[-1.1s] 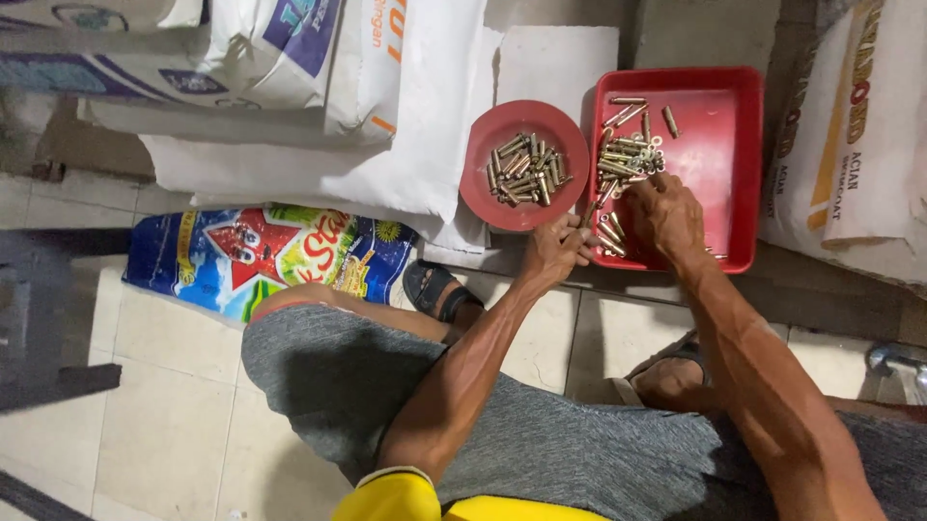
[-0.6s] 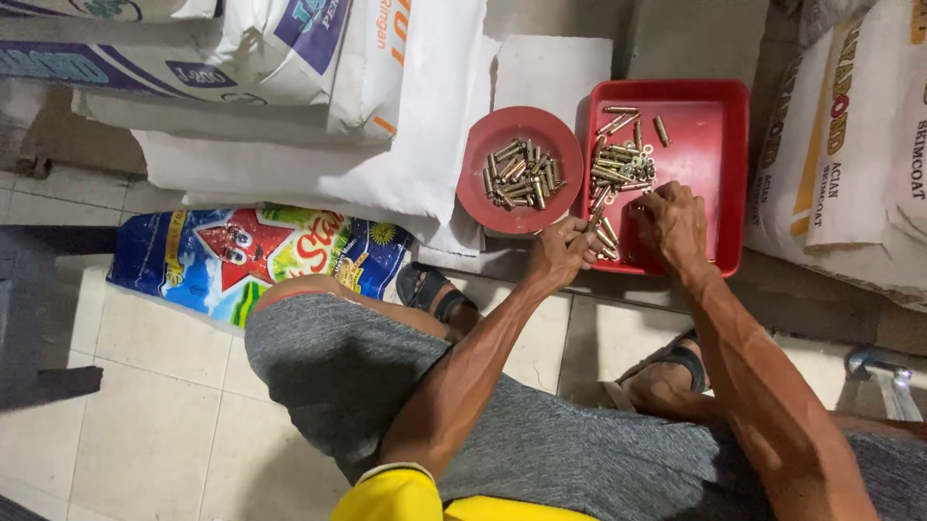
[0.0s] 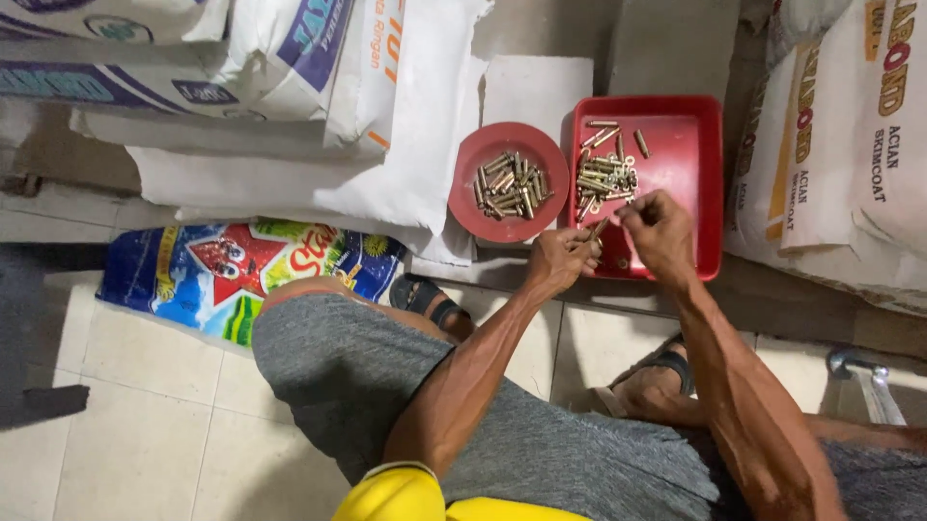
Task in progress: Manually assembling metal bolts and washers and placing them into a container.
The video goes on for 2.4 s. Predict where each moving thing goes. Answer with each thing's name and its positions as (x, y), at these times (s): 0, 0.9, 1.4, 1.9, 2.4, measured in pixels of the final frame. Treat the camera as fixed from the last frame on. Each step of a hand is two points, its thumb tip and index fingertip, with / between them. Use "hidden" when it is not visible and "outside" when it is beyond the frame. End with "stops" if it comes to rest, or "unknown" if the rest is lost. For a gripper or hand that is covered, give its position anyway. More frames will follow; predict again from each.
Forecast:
small metal nut: hidden (648, 218) (633, 228) (602, 224) (601, 233)
right hand: (619, 219)/(627, 213) (654, 209)/(648, 199) (631, 233)/(629, 225) (608, 228)/(601, 216) (610, 231)/(608, 228)

